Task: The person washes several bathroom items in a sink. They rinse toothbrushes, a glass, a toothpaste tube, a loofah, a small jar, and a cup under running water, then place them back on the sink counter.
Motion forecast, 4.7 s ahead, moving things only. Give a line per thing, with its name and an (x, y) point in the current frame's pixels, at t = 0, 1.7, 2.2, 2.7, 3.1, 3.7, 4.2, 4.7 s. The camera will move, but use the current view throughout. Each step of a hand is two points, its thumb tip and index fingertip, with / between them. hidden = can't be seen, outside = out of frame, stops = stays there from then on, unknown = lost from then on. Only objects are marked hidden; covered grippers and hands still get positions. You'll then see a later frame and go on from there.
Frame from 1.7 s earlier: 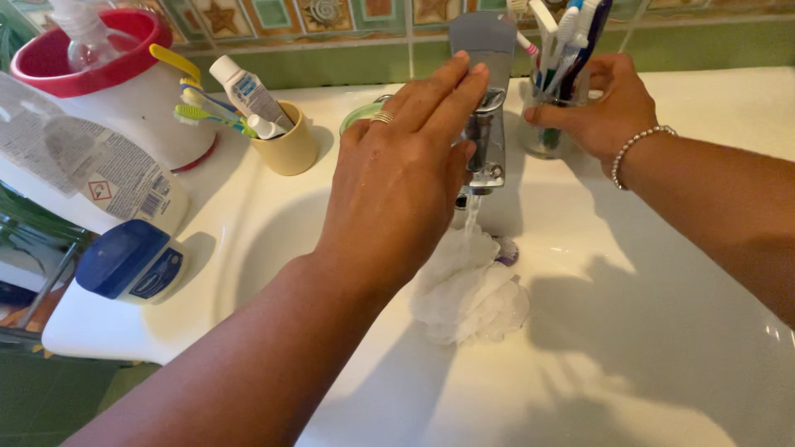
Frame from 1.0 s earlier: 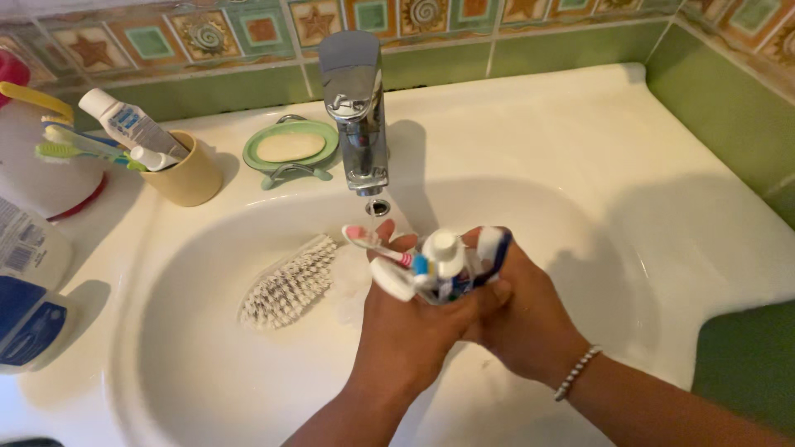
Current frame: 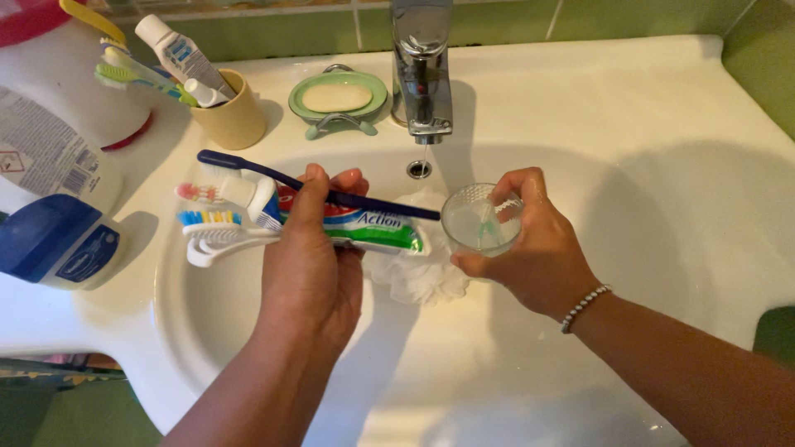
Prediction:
clear drinking glass: (481, 223) (489, 240) stops
bunch of toothbrushes: (280, 214) (373, 194) (395, 181) (308, 180) (389, 212) (333, 202) (305, 205) (343, 205)
Colgate toothpaste tube: (342, 217) (402, 227) (438, 214) (355, 241) (406, 257) (382, 229) (363, 228) (387, 198)
small clear box with green picks: (491, 226) (416, 44) (514, 60) (395, 197) (445, 225) hidden hidden hidden
left hand: (317, 171)/(325, 175) (398, 171)/(401, 173) (420, 162)/(432, 166) (353, 168)/(347, 176) (415, 193)/(419, 207) (364, 190)/(356, 182) (345, 176)/(332, 168) (403, 185)/(395, 184)
right hand: (459, 264)/(502, 199) outside/(415, 4) (543, 9)/(504, 50) (377, 204)/(400, 180) (425, 243)/(435, 272) (503, 270)/(504, 255) (392, 195)/(393, 228) (447, 195)/(435, 219)

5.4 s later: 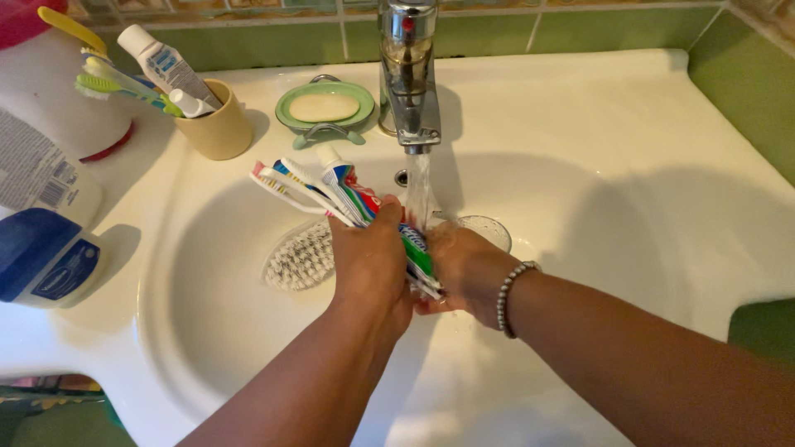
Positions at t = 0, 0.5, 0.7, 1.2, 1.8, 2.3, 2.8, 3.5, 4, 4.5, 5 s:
bunch of toothbrushes: (342, 214) (413, 248) (417, 236) (357, 231) (342, 211) (361, 204) (300, 180) (359, 202) (371, 200) (399, 193) (456, 164)
Colgate toothpaste tube: (385, 223) (411, 292) (417, 277) (387, 244) (385, 189) (458, 183) (386, 270) (365, 318) stops
green and white toothbrush: hidden hidden hidden hidden (394, 254) (389, 222) (333, 200) (385, 220) (359, 243) (392, 327) (392, 327)
blue and white toothbrush: hidden hidden hidden hidden (362, 246) (386, 229) (328, 208) (381, 236) (367, 253) (385, 311) (385, 311)
left hand: (397, 203)/(366, 182) (435, 244)/(407, 241) (446, 230)/(427, 225) (385, 206)/(401, 215) (349, 185)/(367, 189) (359, 169)/(375, 175) (273, 156)/(308, 167) (373, 182)/(392, 178) (355, 211)/(371, 219) (397, 217)/(365, 178) (445, 171)/(434, 184)
right hand: (416, 234)/(403, 257) (428, 81)/(436, 24) (413, 29)/(411, 23) (411, 63)/outside (374, 220)/(373, 219) (432, 204)/(437, 212) (407, 260)/(404, 266) (426, 206)/(424, 216) (440, 187)/(434, 188) (443, 179)/(441, 182) (457, 138)/(449, 167)

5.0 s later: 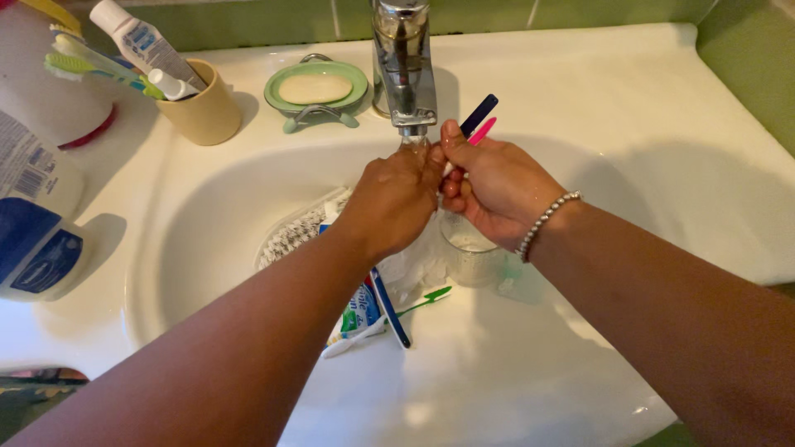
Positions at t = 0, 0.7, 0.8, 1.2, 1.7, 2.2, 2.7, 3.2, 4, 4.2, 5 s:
clear drinking glass: (473, 251) (473, 251) (473, 251) (473, 251) (473, 251) (473, 251) (473, 251) (473, 251) (473, 251) (473, 251) (466, 236)
bunch of toothbrushes: (453, 151) (372, 192) (360, 194) (322, 197) (414, 179) (401, 188) (373, 210) (355, 197) (370, 183) (405, 187) (381, 199)
green and white toothbrush: (388, 322) (388, 322) (388, 322) (388, 322) (388, 322) (388, 322) (388, 322) (388, 322) (399, 200) (427, 179) hidden
blue and white toothbrush: (386, 304) (386, 304) (386, 304) (351, 275) (408, 203) (412, 196) (357, 221) hidden hidden hidden hidden
left hand: (442, 158)/(431, 173) (372, 203)/(361, 205) (339, 214)/(323, 222) (317, 223)/(293, 226) (402, 215)/(394, 191) (399, 221)/(392, 225) (373, 232)/(363, 248) (349, 224)/(331, 211) (383, 208)/(367, 202) (417, 204)/(401, 200) (415, 200)/(384, 235)
right hand: (455, 125)/(446, 155) (395, 150)/(404, 157) (396, 144)/(398, 183) (365, 318)/(388, 294) (440, 205)/(450, 211) (466, 147)/(452, 160) (418, 167)/(404, 188) (426, 222)/(411, 243) (409, 188)/(428, 188) (463, 138)/(448, 148) (466, 260)/(472, 262)

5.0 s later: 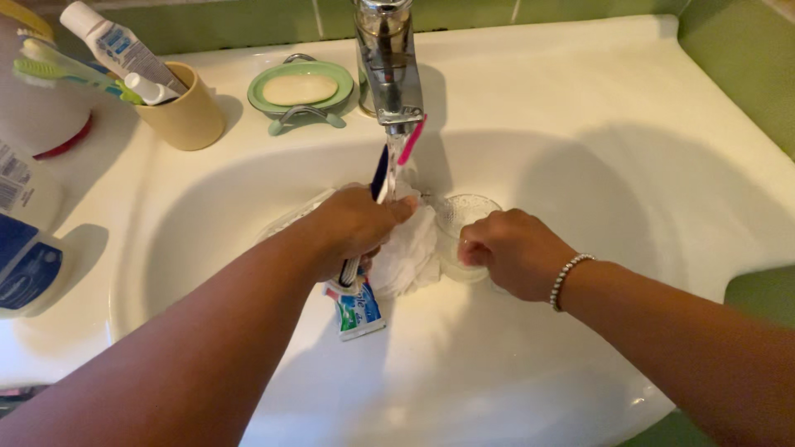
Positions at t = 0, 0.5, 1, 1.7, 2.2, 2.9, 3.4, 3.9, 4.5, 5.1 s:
clear drinking glass: (466, 233) (364, 199) (354, 203) (324, 228) (390, 218) (376, 218) (375, 211) (362, 203) (375, 192) (380, 203)
bunch of toothbrushes: (379, 199) (327, 245) (300, 211) (284, 265) (340, 242) (328, 241) (327, 230) (313, 239) (322, 216) (338, 246)
white mesh loofah: (405, 251) (405, 251) (405, 251) (447, 242) (446, 270) stops
left hand: (413, 199)/(383, 234) (332, 182)/(389, 217) (339, 173)/(340, 192) (279, 197)/(314, 226) (347, 180)/(377, 223) (330, 189)/(373, 220) (335, 177)/(363, 213) (326, 179)/(364, 215) (339, 184)/(350, 187) (344, 193)/(389, 223)
right hand: (465, 258)/(472, 260) (387, 192)/(395, 203) (385, 206)/(368, 202) (443, 208)/(445, 183) (434, 271)/(376, 224) (397, 227)/(356, 218) (394, 238)/(362, 242) (421, 226)/(354, 224) (374, 208)/(364, 216) (393, 258)/(377, 241)

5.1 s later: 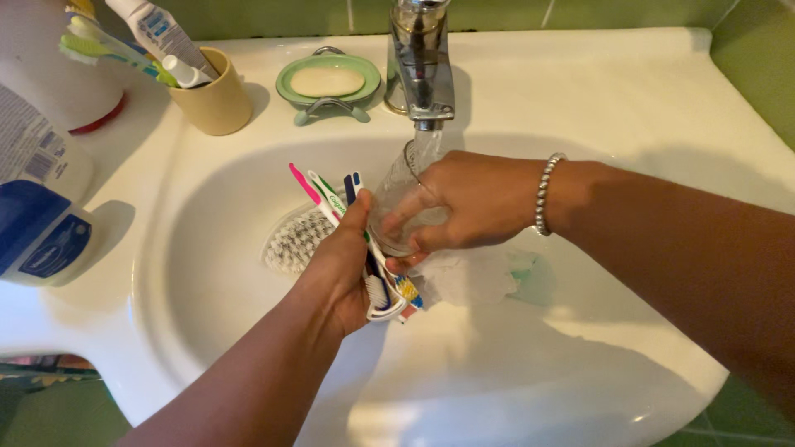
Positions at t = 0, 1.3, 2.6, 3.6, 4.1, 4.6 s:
clear drinking glass: (410, 201) (433, 215) (567, 191) (531, 190) (626, 135) (642, 129)
bunch of toothbrushes: (358, 242) (367, 226) (383, 233) (358, 215) (326, 222) (360, 215)
left hand: (366, 190)/(409, 222) (372, 187)/(399, 199) (417, 214)/(402, 241) (301, 232)/(291, 234) (256, 232)/(263, 228) (376, 252)/(311, 211)
right hand: (414, 256)/(398, 238) (452, 209)/(449, 207) (591, 136)/(573, 146) (522, 251)/(519, 132) (568, 196)/(480, 175) (584, 196)/(484, 167)

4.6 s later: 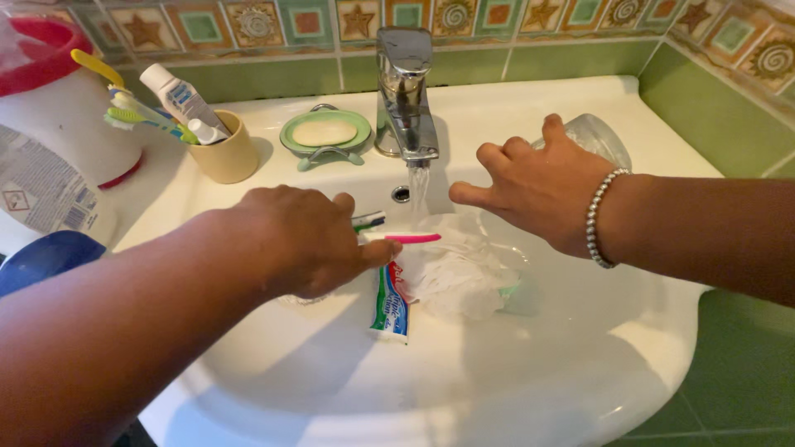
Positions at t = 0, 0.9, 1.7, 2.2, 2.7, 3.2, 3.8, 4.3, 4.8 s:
clear drinking glass: (584, 149) (556, 148) (581, 126) (522, 190) (588, 75) (553, 180) (529, 205) (539, 215) (581, 171)
bunch of toothbrushes: (366, 233) (345, 256) (365, 242) (358, 239) (366, 173) (356, 236) (484, 180) (538, 176) (606, 110)
left hand: (383, 262)/(324, 234) (290, 288)/(300, 288) (322, 270)/(321, 264) (354, 281)/(331, 274) (382, 227)/(352, 233) (364, 278)/(334, 281) (459, 212)/(454, 172) (519, 157)/(532, 165) (614, 49)/(689, 17)
right hand: (548, 205)/(466, 188) (519, 204)/(479, 185) (530, 184)/(483, 159) (538, 223)/(482, 140) (566, 102)/(588, 10) (561, 231)/(532, 131) (527, 258)/(523, 130) (521, 235)/(508, 171) (567, 173)/(593, 117)

